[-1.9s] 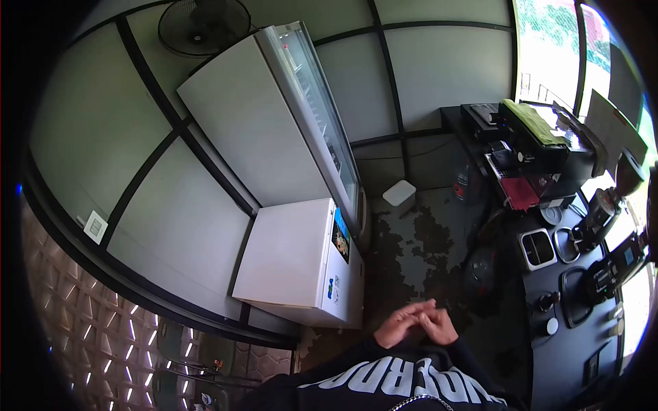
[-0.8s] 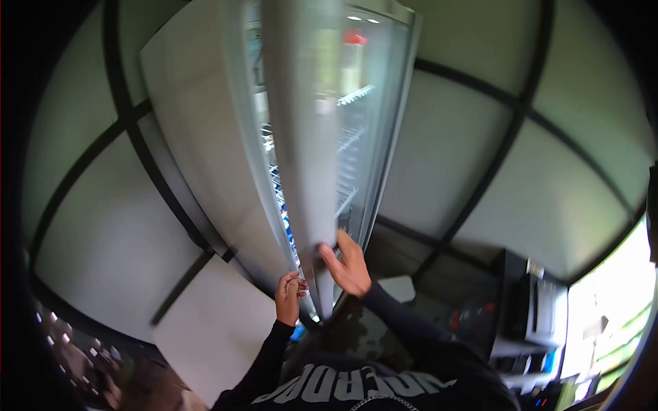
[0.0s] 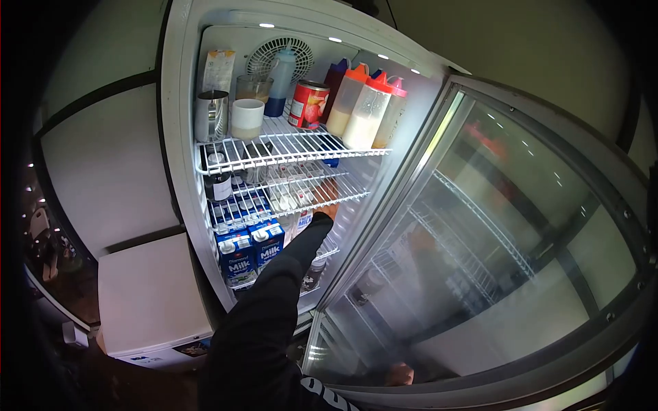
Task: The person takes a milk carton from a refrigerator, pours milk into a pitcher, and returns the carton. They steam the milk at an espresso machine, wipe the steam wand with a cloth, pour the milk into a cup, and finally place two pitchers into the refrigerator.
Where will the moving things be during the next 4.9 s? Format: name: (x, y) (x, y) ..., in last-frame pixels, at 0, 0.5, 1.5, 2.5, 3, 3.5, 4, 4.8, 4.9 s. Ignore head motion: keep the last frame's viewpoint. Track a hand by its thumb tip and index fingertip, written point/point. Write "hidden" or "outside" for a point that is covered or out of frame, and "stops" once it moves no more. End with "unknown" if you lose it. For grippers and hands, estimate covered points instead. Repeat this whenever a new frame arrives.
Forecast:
glass refrigerator door: (468, 247) (457, 233) (190, 351) hidden hidden hidden hidden hidden hidden
white milk carton: (325, 200) (335, 224) hidden hidden hidden hidden hidden hidden hidden
left hand: (331, 193)/(330, 178) (348, 233)/(349, 210) unknown
right hand: (440, 363)/(423, 344) (426, 345)/(424, 321) (196, 280)/(226, 264) unknown

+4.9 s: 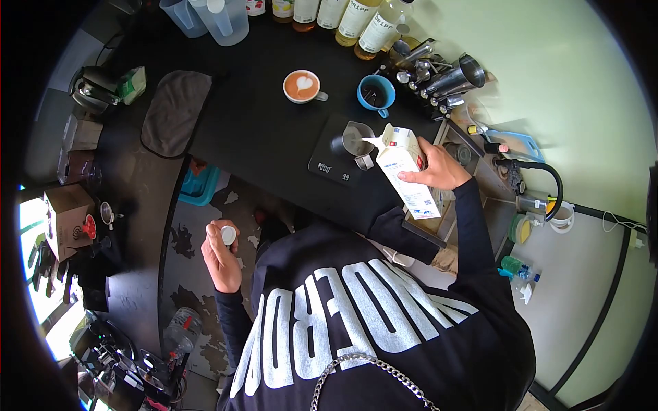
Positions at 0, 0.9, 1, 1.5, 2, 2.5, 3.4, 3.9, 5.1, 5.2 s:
white milk carton: (406, 172) (413, 177) (414, 178) (415, 179) (420, 180) (419, 182) (416, 177) (415, 178) (412, 165) (415, 161)
small white carton cap: (227, 235) (244, 222) (245, 223) (251, 228) (250, 231) (249, 234) (244, 233) (242, 232) (245, 242) (248, 245)
left hand: (207, 227)/(233, 231) (247, 229)/(235, 215) (248, 230)/(236, 216) (254, 235)/(243, 223) (254, 238)/(244, 225) (251, 241)/(242, 227) (247, 240)/(238, 227) (245, 240)/(234, 224) (249, 249)/(239, 236) (251, 251)/(241, 238)
right hand: (401, 179)/(414, 154) (406, 184)/(415, 154) (407, 184)/(416, 155) (411, 185)/(418, 154) (412, 187)/(421, 156) (410, 187)/(422, 159) (408, 183)/(417, 153) (407, 183)/(416, 153) (411, 179)/(414, 133) (412, 179)/(418, 130)

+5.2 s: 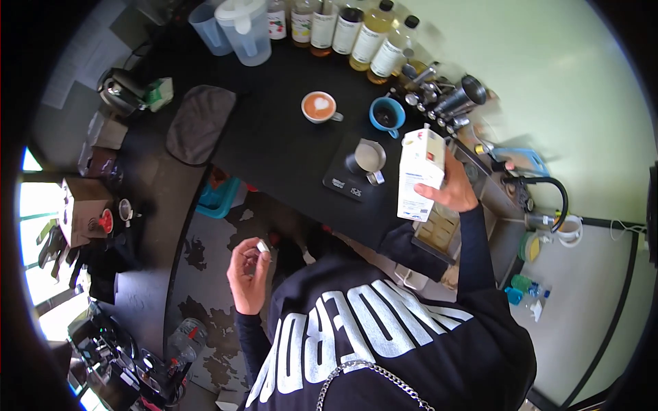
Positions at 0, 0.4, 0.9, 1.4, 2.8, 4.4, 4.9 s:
white milk carton: (421, 174) (309, 294) outside outside outside outside hidden
small white carton cap: (263, 248) (246, 326) outside hidden hidden hidden hidden
left hand: (266, 253)/(257, 241) (253, 331)/(235, 320) outside outside outside outside outside
right hand: (417, 189)/(423, 145) (320, 318)/(307, 264) outside outside outside outside outside

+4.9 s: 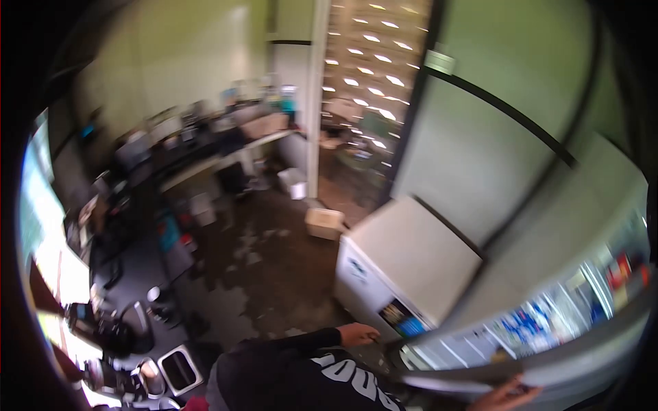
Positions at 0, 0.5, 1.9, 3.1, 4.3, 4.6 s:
glass refrigerator door: (545, 375) hidden hidden hidden (514, 358) (514, 358)
steel milk pitcher: hidden (187, 134) (187, 134) (185, 133) (206, 193) (217, 220)
left hand: (371, 342)/(379, 334) (281, 258)/(287, 251) (183, 132)/(183, 131) (190, 132)/(181, 131) (201, 182)/(200, 196) (205, 215)/(217, 229)
right hand: (521, 379)/(540, 383) (506, 241)/(517, 212) (194, 130)/(197, 131) (198, 131)/(198, 133) (203, 191)/(199, 198) (193, 241)/(193, 245)

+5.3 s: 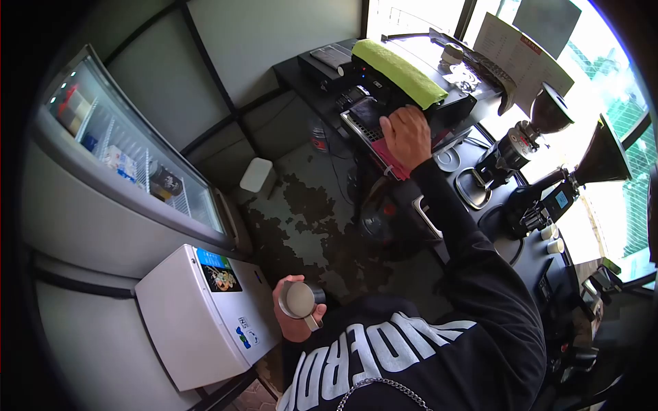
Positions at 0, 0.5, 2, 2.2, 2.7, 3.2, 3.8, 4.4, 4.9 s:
steel milk pitcher: (299, 300) (253, 234) (261, 108) (254, 108) (253, 109) (273, 111) (284, 114) (278, 114) (275, 118)
pink cloth: (389, 157) (389, 157) (389, 157) (389, 157) (389, 157) (403, 164) (447, 177) (394, 172) (406, 180)
left hand: (326, 304)/(288, 278) (268, 251)/(255, 212) (261, 122)/(274, 98) (253, 122)/(266, 98) (252, 123)/(265, 99) (274, 125)/(286, 100) (289, 129)/(296, 104) (281, 129)/(291, 103) (279, 133)/(287, 106)
right hand: (385, 117)/(391, 114) (382, 138)/(402, 138) (366, 141)/(372, 139) (364, 113)/(382, 121) (368, 115)/(388, 120) (411, 169)/(422, 183) (430, 179)/(442, 181) (402, 170)/(417, 164) (422, 187)/(426, 177)

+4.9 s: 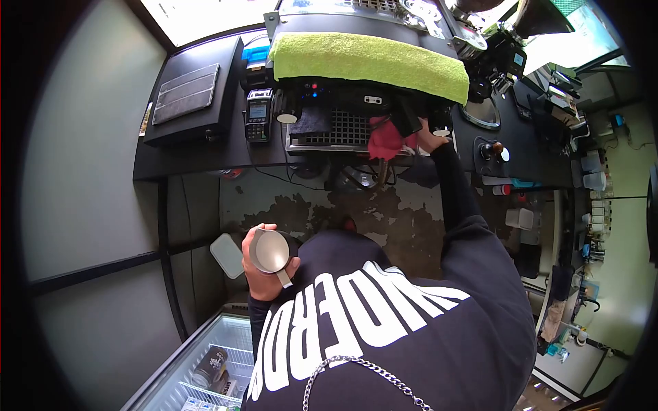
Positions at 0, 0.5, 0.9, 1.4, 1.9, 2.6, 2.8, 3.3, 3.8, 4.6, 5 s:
steel milk pitcher: (270, 252) (260, 254) (231, 268) (234, 276) (241, 276) (243, 273) (242, 268) (275, 241) (334, 226) (331, 211) (377, 189)
pink cloth: (389, 139) (379, 131) (376, 169) (387, 163) (390, 168) (379, 190) (371, 222) (443, 186) (414, 84) hidden hidden
steel steam wand: hidden hidden (402, 140) (401, 135) (413, 140) (403, 151) (396, 159) stops
left hand: (300, 257)/(261, 226) (288, 264)/(254, 227) (260, 282)/(230, 242) (260, 293)/(235, 251) (269, 291)/(241, 249) (270, 292)/(246, 245) (269, 287)/(245, 242) (302, 261)/(279, 210) (365, 236)/(316, 196) (351, 223)/(322, 186) (387, 206)/(379, 167)
right hand: (409, 133)/(404, 121) (425, 123)/(408, 118) (402, 160)/(391, 154) (409, 148)/(397, 142) (406, 152)/(399, 150) (404, 167)/(387, 160) (392, 205)/(378, 195) (471, 189)/(459, 174) (426, 77)/(419, 77) (415, 95)/(414, 85) (397, 200)/(396, 184)

